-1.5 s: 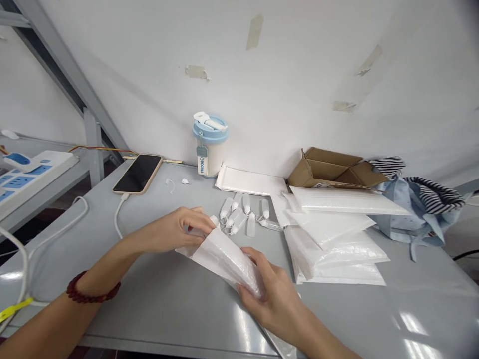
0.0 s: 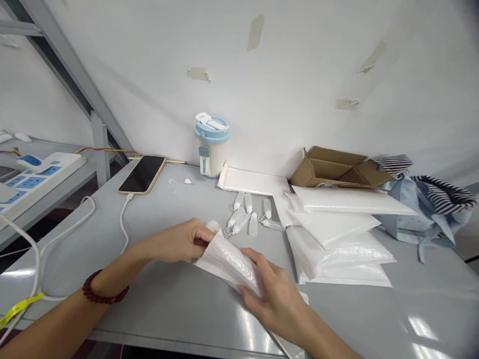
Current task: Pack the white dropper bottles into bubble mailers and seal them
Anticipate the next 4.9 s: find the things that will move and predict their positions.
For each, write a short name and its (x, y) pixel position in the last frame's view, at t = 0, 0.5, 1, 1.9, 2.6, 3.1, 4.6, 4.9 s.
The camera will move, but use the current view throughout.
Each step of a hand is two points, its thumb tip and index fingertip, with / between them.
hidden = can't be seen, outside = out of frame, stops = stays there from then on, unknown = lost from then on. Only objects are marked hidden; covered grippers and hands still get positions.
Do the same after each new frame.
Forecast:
white bubble mailer: (249, 279) (237, 298) (245, 283) (246, 281) (250, 282) (238, 288) (371, 221) (366, 272)
white dropper bottle: (236, 216) (237, 215) (218, 215) (206, 228) hidden hidden hidden hidden
left hand: (210, 252)/(213, 267) (229, 228)/(236, 228) (207, 217)/(204, 214) (215, 233)/(216, 237) (229, 257)/(220, 271) (227, 225)/(225, 210) (312, 200)/(302, 210) (262, 194)/(258, 190)
right hand: (247, 288)/(238, 254) (244, 315)/(227, 272) (250, 294)/(237, 258) (246, 288)/(238, 250) (241, 293)/(234, 253) (238, 270)/(246, 261) (283, 230)/(271, 240) (284, 230)/(272, 242)

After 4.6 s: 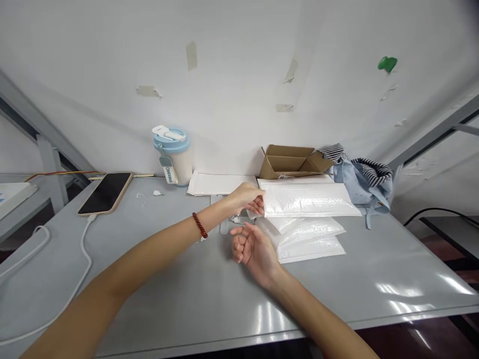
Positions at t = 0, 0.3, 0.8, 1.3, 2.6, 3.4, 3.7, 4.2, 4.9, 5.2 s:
white bubble mailer: (308, 200) (321, 246) stops
white bubble mailer: (222, 184) (222, 184) (223, 183) (195, 186) (204, 271) (228, 261) (232, 264) (224, 277) (232, 282) (233, 282)
white dropper bottle: (209, 228) (209, 228) (209, 228) (209, 228) (209, 228) (187, 219) (178, 215) hidden hidden hidden
white dropper bottle: (220, 205) (220, 205) (220, 205) (220, 205) (220, 205) (220, 205) (220, 205) (220, 205) (220, 205) (188, 214)
left hand: (269, 191)/(263, 202) (231, 194)/(226, 191) (231, 196)/(232, 189) (204, 194)/(212, 191) unknown
right hand: (245, 222)/(233, 233) (244, 222)/(234, 234) (241, 222)/(232, 237) (238, 234)/(235, 225) (213, 298)/(199, 248) (233, 260)/(229, 227) (234, 260)/(229, 228) (226, 282)/(210, 246) (225, 293)/(213, 250) (227, 293)/(214, 250)

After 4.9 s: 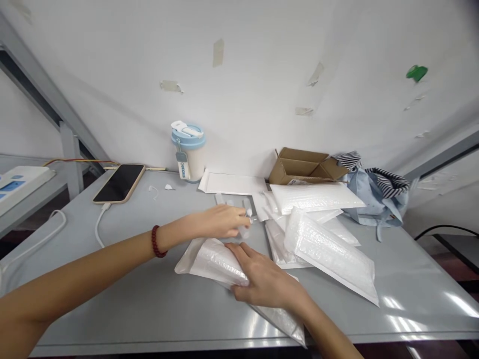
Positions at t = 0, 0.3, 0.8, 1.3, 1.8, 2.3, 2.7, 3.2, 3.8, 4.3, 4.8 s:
white bubble mailer: (243, 282) (244, 283) (247, 281) (250, 281) (246, 280) (248, 282) (248, 282) (240, 285) (281, 298) (317, 208) (324, 218)
white dropper bottle: (231, 203) (201, 210) (193, 241) hidden hidden hidden hidden hidden hidden hidden hidden
white dropper bottle: (220, 199) (220, 199) (220, 199) (220, 199) (228, 207) (196, 245) hidden hidden hidden hidden hidden
left hand: (237, 227)/(242, 230) (205, 211)/(206, 209) (196, 237)/(202, 235) (210, 251)/(216, 250) (222, 208)/(220, 207) (197, 247)/(204, 256) (209, 240)/(210, 252) (226, 241)/(230, 238) (222, 256)/(230, 253) (291, 197)/(274, 207) (230, 195)/(237, 189)
right hand: (236, 293)/(224, 248) (237, 293)/(225, 249) (238, 285)/(227, 243) (236, 289)/(225, 244) (236, 288)/(227, 242) (236, 288)/(223, 246) (236, 283)/(225, 241) (232, 247)/(240, 226) (243, 241)/(237, 242) (252, 230)/(241, 237) (255, 229)/(246, 235)

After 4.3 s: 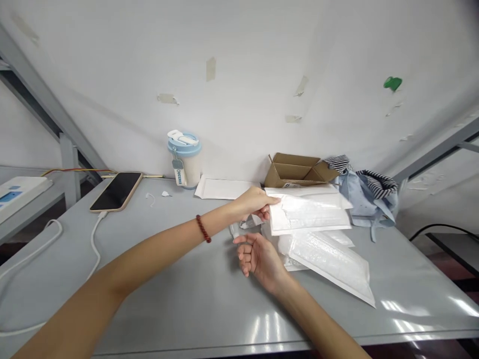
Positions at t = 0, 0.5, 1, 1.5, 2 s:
white bubble mailer: (308, 210) (316, 221) stops
white bubble mailer: (227, 188) (232, 189) (229, 179) (209, 263) (222, 276)
left hand: (282, 200)/(267, 211) (225, 200)/(232, 195) (207, 192)/(217, 182) (171, 206)/(181, 200) (200, 238)/(197, 246)
right hand: (246, 234)/(236, 242) (248, 233)/(240, 239) (260, 222)/(247, 228) (232, 267)/(220, 255) (201, 313)/(212, 244)

